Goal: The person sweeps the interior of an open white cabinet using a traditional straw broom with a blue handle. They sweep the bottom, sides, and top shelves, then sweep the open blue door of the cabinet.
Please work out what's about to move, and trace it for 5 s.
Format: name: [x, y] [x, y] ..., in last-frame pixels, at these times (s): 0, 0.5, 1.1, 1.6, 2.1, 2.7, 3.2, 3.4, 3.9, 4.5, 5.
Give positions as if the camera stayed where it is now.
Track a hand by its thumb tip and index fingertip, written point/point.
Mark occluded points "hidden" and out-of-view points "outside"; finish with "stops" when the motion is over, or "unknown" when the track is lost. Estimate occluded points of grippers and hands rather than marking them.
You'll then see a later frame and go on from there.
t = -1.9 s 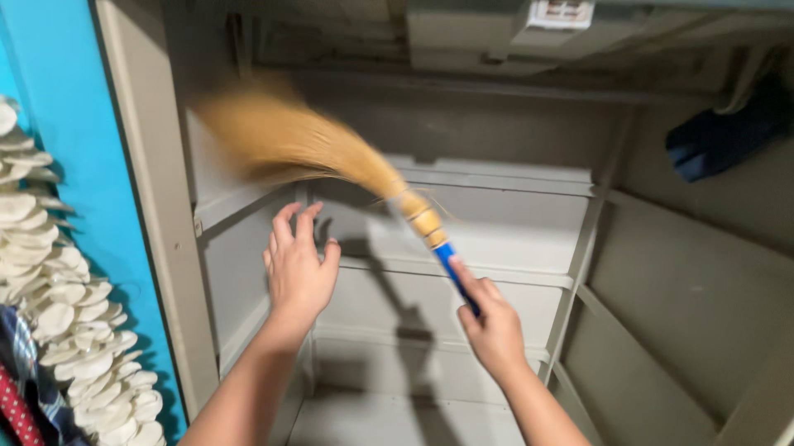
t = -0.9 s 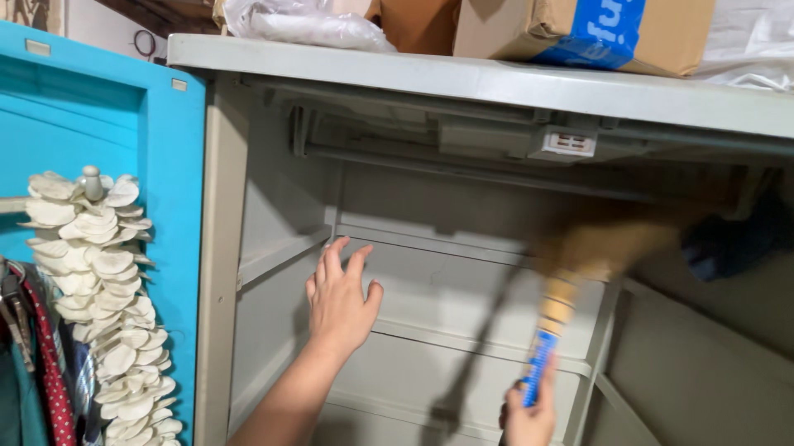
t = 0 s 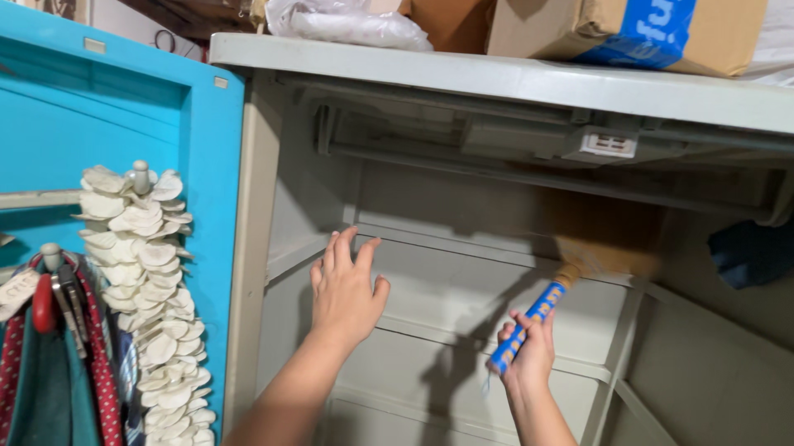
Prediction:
straw broom with blue handle: [571, 270] [602, 284] [545, 255] [549, 269] [577, 372] outside outside outside outside outside outside
left hand: [378, 279]/[372, 239] [363, 287]/[358, 248] [350, 296]/[346, 256] [350, 325]/[357, 288] [359, 414]/[354, 405] outside outside outside outside outside outside
right hand: [515, 314]/[536, 298] [535, 299]/[539, 297] [508, 285]/[504, 286] [520, 325]/[534, 312] outside/[572, 442] outside outside outside outside outside outside

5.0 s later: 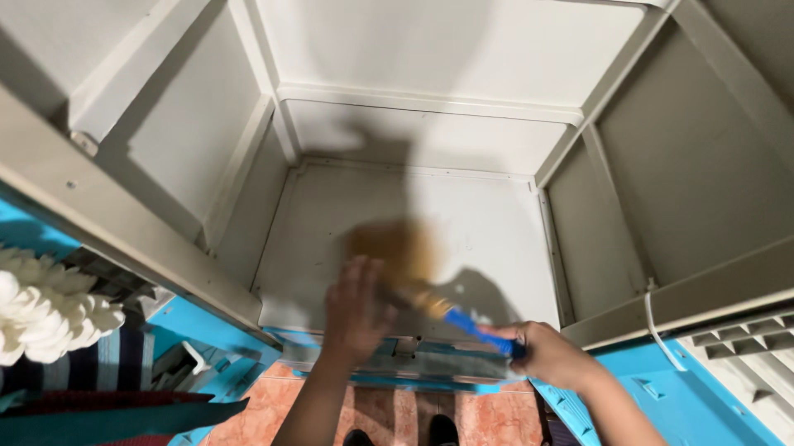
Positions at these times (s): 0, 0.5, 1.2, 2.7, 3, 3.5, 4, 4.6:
straw broom with blue handle: [419, 297] [435, 288] [619, 260] [316, 276] [397, 173] [385, 168] [427, 254] [458, 274]
left hand: [390, 308]/[376, 263] [450, 309]/[446, 280] [429, 302]/[440, 268] [270, 382]/[269, 345] [271, 368]/[265, 333] [260, 348]/[256, 321] [252, 349]/[247, 333] [293, 350]/[288, 327]
right hand: [520, 366]/[480, 324] [539, 345]/[528, 293] [627, 241]/[629, 243] [349, 276]/[347, 265] [461, 162]/[462, 158] [471, 122]/[461, 137] [468, 204]/[462, 210] [519, 274]/[520, 275]

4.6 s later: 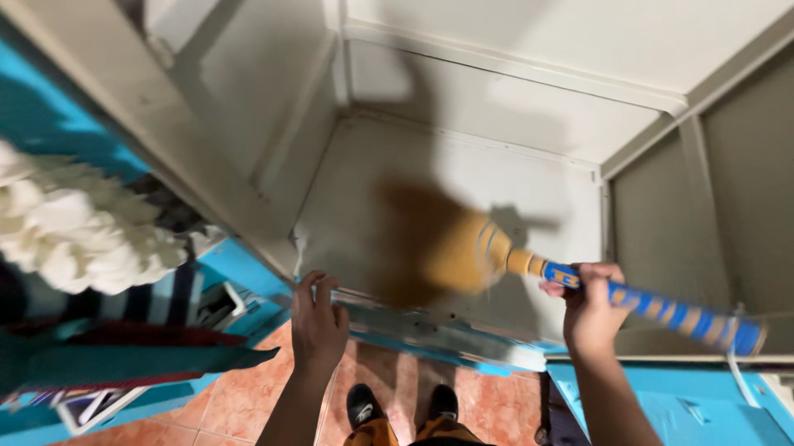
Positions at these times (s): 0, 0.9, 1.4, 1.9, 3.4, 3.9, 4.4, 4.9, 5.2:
straw broom with blue handle: [511, 259] [617, 402] outside outside hidden hidden hidden hidden hidden
left hand: [334, 305]/[334, 282] [454, 314]/[470, 300] [596, 422]/[602, 394] outside unknown
right hand: [581, 272]/[580, 272] [656, 418]/[650, 418] outside outside unknown

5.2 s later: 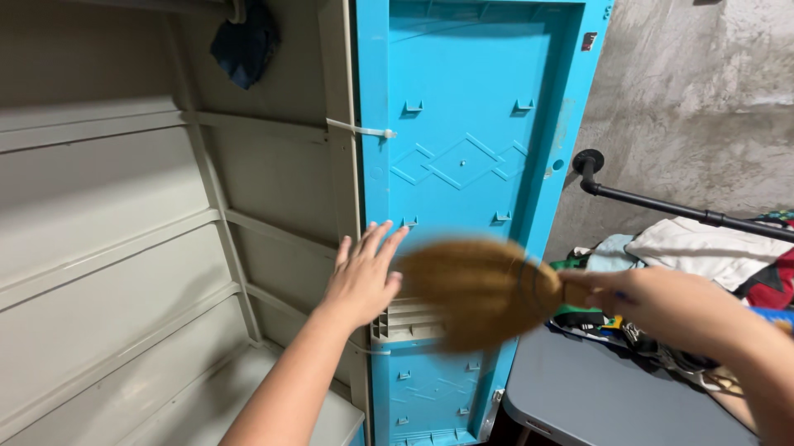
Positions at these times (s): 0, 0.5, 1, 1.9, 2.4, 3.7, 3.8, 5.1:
straw broom with blue handle: [564, 289] [483, 253] [522, 230] [504, 249] [516, 249] [522, 370] [503, 372] [446, 388]
left hand: [401, 272]/[407, 221] [446, 265]/[438, 252] [447, 298]/[445, 254] [358, 282]/[366, 263] [365, 293]/[375, 273] [414, 366]/[422, 322] [411, 356]/[435, 339] [352, 355]/[346, 330]
right hand: [588, 305]/[574, 293] [578, 261]/[581, 248] [511, 230]/[518, 217] [519, 260]/[503, 249] [539, 275]/[529, 254] [543, 371]/[534, 356] [533, 368]/[512, 352] [447, 395]/[448, 379]

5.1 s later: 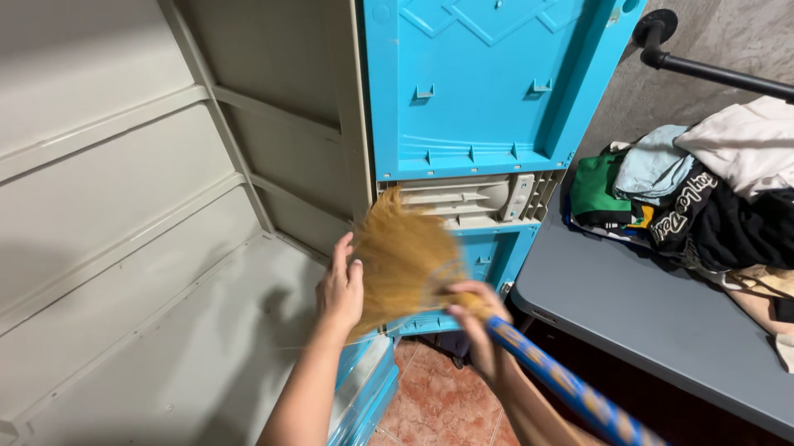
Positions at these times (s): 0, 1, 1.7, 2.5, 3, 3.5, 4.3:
straw broom with blue handle: [457, 297] [533, 309] [477, 309] [450, 310] [462, 305] [460, 300] [422, 316]
left hand: [356, 261]/[349, 235] [365, 262]/[361, 246] [374, 272]/[370, 256] [357, 275]/[350, 258] [360, 279]/[355, 261] [363, 280]/[358, 260] [389, 261]/[371, 252]
right hand: [458, 305]/[460, 288] [514, 312]/[522, 299] [473, 316]/[474, 300] [439, 331]/[442, 309] [445, 322]/[450, 303] [443, 318]/[446, 300] [431, 354]/[429, 309]

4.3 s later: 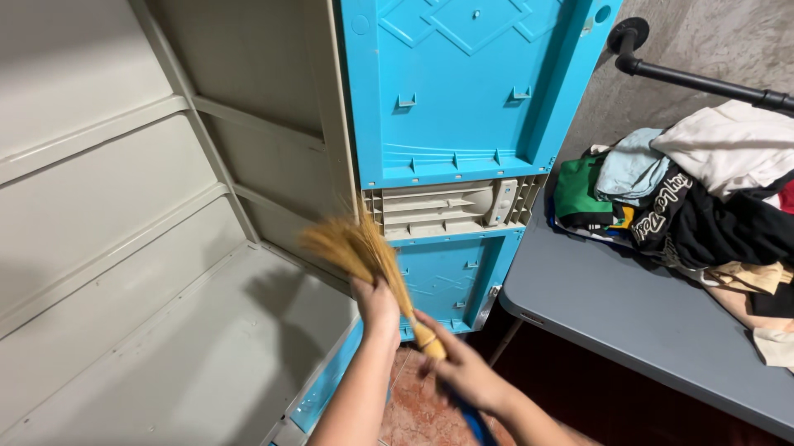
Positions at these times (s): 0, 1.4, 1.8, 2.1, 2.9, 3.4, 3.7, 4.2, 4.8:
straw broom with blue handle: [416, 325] [467, 296] [493, 292] [401, 334] [452, 314] [495, 273] [469, 315] [444, 283] [437, 324]
left hand: [381, 271]/[363, 261] [306, 282]/[305, 270] [323, 281]/[319, 269] [330, 274]/[324, 266] [360, 291]/[347, 274] [365, 295]/[352, 278] [365, 298]/[352, 281] [334, 304]/[331, 296] [328, 309]/[323, 298]
right hand: [426, 364]/[423, 318] [453, 307]/[463, 285] [485, 302]/[503, 279] [423, 360]/[405, 327] [457, 337]/[442, 304] [491, 299]/[486, 261] [471, 336]/[452, 297] [448, 309]/[438, 267] [434, 328]/[437, 282]

